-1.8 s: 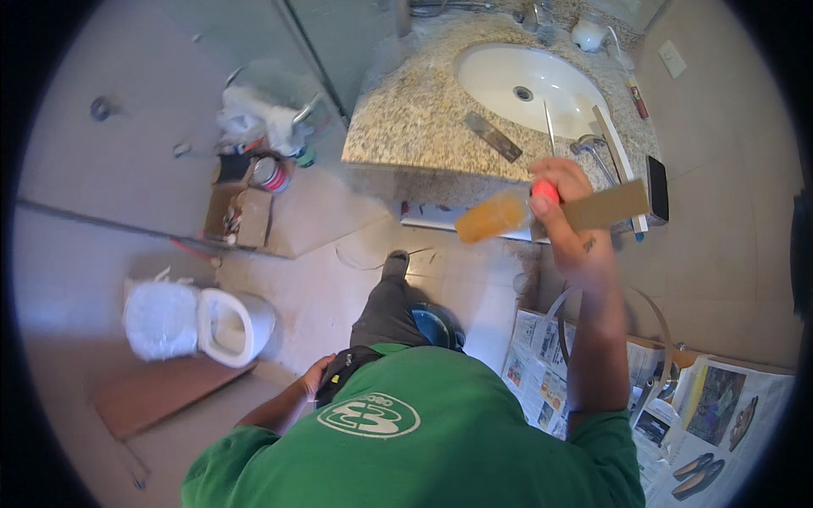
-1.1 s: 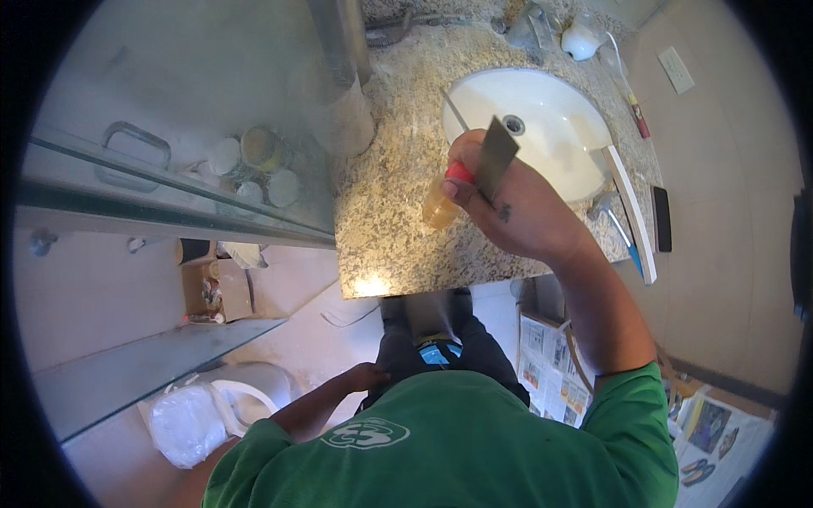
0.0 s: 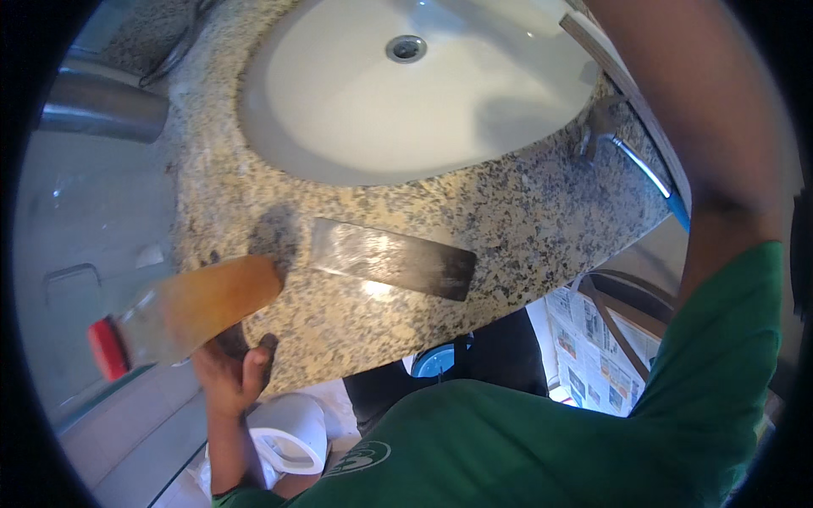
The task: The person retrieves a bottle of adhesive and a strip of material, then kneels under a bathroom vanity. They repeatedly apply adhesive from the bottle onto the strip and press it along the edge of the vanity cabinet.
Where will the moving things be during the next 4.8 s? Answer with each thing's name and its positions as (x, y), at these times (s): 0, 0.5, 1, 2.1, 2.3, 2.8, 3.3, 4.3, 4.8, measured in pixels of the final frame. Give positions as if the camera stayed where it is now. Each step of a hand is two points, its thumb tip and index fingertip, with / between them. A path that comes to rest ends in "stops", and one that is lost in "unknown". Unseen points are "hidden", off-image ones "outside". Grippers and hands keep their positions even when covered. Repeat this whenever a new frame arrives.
plastic adhesive bottle with red cap: (191, 311) (191, 311) (191, 311) (173, 278) (143, 346) (281, 467) (327, 381) (389, 362) (389, 365)
short brown edge-banding strip: hidden hidden hidden (288, 240) (343, 255) (322, 165) hidden hidden (347, 367)
red-handled metal file: hidden hidden hidden hidden hidden hidden (284, 243) (334, 247) (334, 247)
left hand: (258, 351)/(196, 301) (229, 342)/(165, 285) (212, 288)/(145, 238) (213, 239)/(172, 189) (149, 323)/(114, 255) (300, 450)/(259, 416) (353, 379)/(334, 366) (415, 364)/(399, 344) (407, 367)/(397, 348)

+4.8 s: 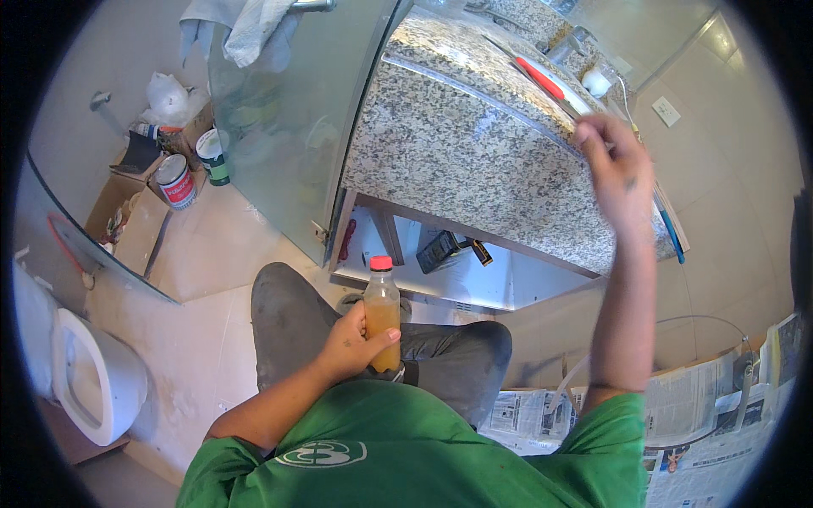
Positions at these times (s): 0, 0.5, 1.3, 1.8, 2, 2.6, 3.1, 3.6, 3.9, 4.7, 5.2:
plastic adhesive bottle with red cap: (382, 314) (380, 316) (390, 287) (398, 283) (396, 290) (391, 290) (452, 316) (486, 280) (494, 248) (504, 232) (506, 232)
short brown edge-banding strip: (578, 112) (606, 131) (452, 286) (425, 304) (415, 302) (428, 296) (474, 318) (525, 344) (537, 350) (532, 350) (542, 349)
left hand: (397, 335)/(389, 313) (392, 338)/(384, 314) (400, 321)/(430, 278) (422, 314)/(423, 264) (411, 320)/(411, 272) (420, 325)/(409, 278) (470, 346)/(464, 315) (492, 317)/(495, 284) (486, 252)/(521, 230) (499, 221)/(538, 216) (504, 218)/(545, 217)
right hand: (578, 139)/(576, 132) (618, 138)/(601, 125) (458, 299)/(442, 303) (416, 321)/(407, 317) (420, 308)/(411, 297) (415, 312)/(411, 321) (473, 293)/(457, 286) (545, 315)/(531, 294) (548, 320)/(523, 302) (541, 320)/(514, 304) (550, 325)/(526, 305)

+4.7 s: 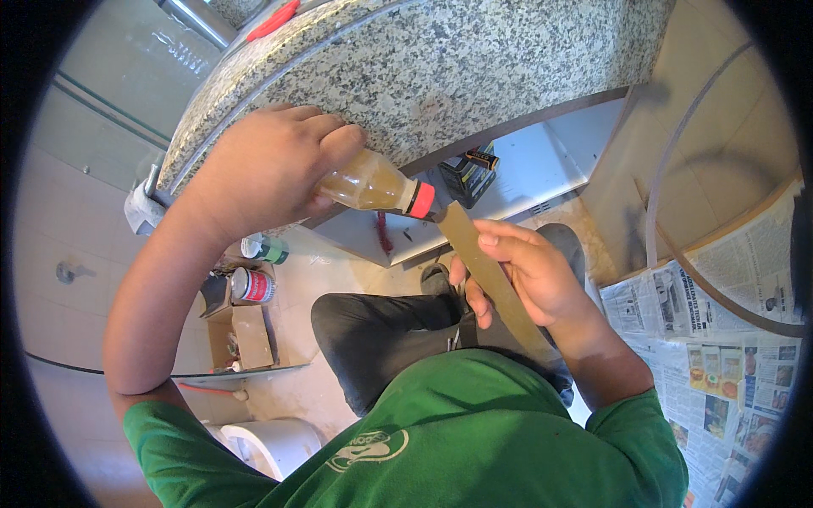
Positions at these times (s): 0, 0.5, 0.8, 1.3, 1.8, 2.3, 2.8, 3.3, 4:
plastic adhesive bottle with red cap: (360, 180) (356, 181) (347, 174) (348, 173) (349, 178) (351, 181) (354, 185) (372, 192) (352, 180)
short brown edge-banding strip: (495, 282) (495, 281) (487, 284) (480, 288) (481, 290) (481, 289) (485, 292) (492, 295) (512, 298)
left hand: (321, 191)/(341, 149) (317, 186)/(343, 144) (312, 175)/(345, 130) (316, 172)/(346, 131) (315, 178)/(339, 142) (312, 180)/(334, 148) (307, 182)/(337, 150) (326, 189)/(352, 161) (320, 185)/(344, 144)
right hand: (488, 234)/(450, 233) (495, 237)/(448, 231) (478, 238)/(438, 229) (472, 241)/(431, 230) (469, 238)/(428, 233) (467, 239)/(431, 233) (465, 240)/(430, 236) (473, 247)/(440, 248) (503, 259)/(468, 254)

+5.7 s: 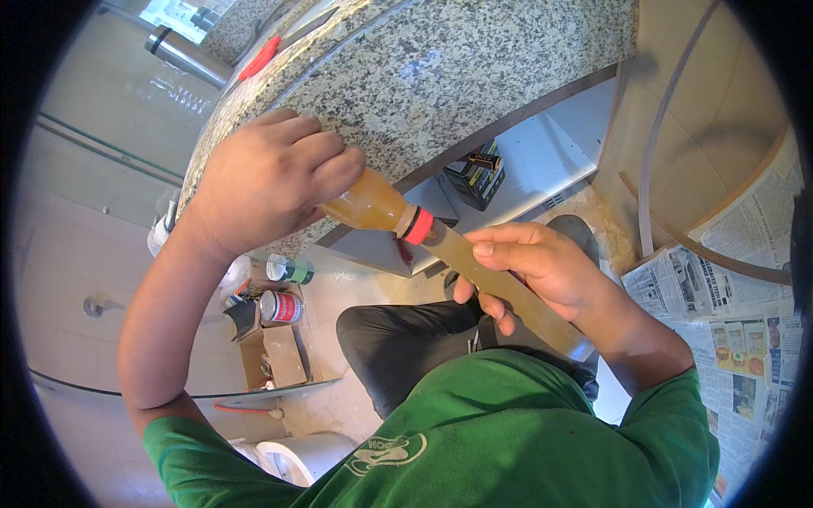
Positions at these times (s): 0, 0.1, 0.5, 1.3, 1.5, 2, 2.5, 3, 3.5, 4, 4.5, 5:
plastic adhesive bottle with red cap: (366, 201) (365, 201) (371, 199) (398, 285) (404, 298) (406, 293) (411, 293) stops
short brown edge-banding strip: (503, 286) (503, 286) (503, 286) (615, 216) (617, 202) (626, 146) (640, 134) stops
left hand: (322, 197)/(341, 166) (322, 195)/(341, 164) (329, 190)/(346, 167) (405, 302)/(394, 274) (420, 308)/(405, 291) (425, 298)/(410, 291) (430, 300)/(416, 293) stops
right hand: (482, 244)/(449, 256) (481, 244)/(448, 256) (475, 245)/(445, 259) (615, 159)/(596, 149) (619, 146)/(605, 133) (623, 97)/(621, 92) (630, 87)/(627, 84) (628, 84)/(626, 82) (622, 80)/(618, 80) (625, 87)/(622, 84) (628, 77)/(625, 77) (624, 79)/(620, 78)

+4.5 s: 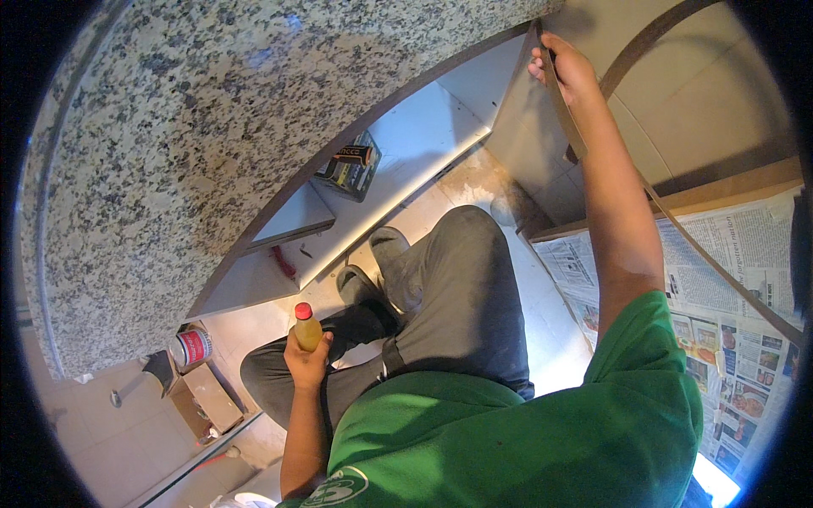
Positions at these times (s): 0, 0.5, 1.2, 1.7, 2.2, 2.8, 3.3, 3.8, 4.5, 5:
short brown edge-banding strip: (558, 97) (557, 99) (555, 94) (556, 95) (537, 98) (518, 88) (520, 91) (503, 82) (520, 89) (517, 91)
right hand: (544, 36)/(537, 36) (539, 38)/(531, 37) (537, 31)/(531, 28) (541, 26)/(535, 27) (530, 27)/(527, 21) (521, 24)/(518, 18) (530, 19)/(527, 14) (514, 14)/(511, 11) (529, 27)/(524, 24) (527, 21)/(521, 17)

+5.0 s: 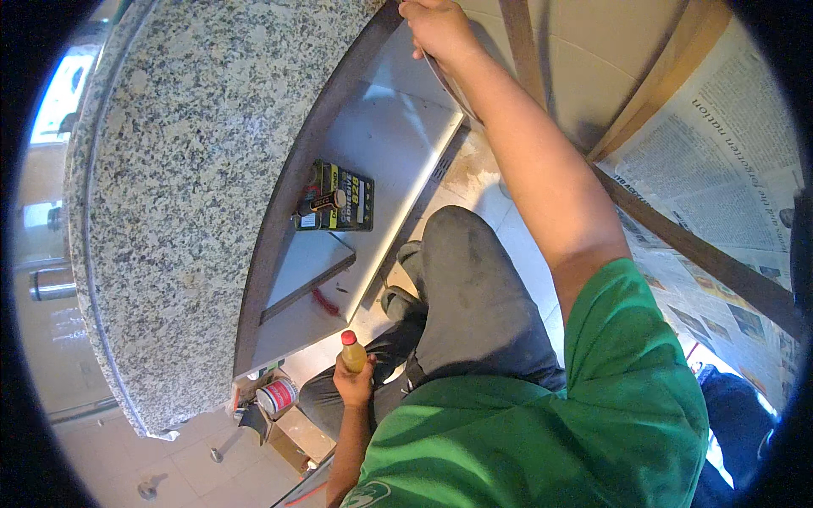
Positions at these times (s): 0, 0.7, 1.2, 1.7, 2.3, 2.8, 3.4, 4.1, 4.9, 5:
short brown edge-banding strip: (440, 74) (430, 74) (438, 66) (437, 64) (444, 82) (445, 83) (448, 85) (447, 81) (451, 58) (450, 60)
right hand: (401, 4)/(403, 1) (388, 9)/(396, 2) (401, 2)/outside (391, 12)/(394, 9) (403, 22)/(408, 15) (408, 27)/(413, 20) (420, 31)/(424, 23) (410, 30)/(413, 24) (404, 2)/outside (404, 5)/outside

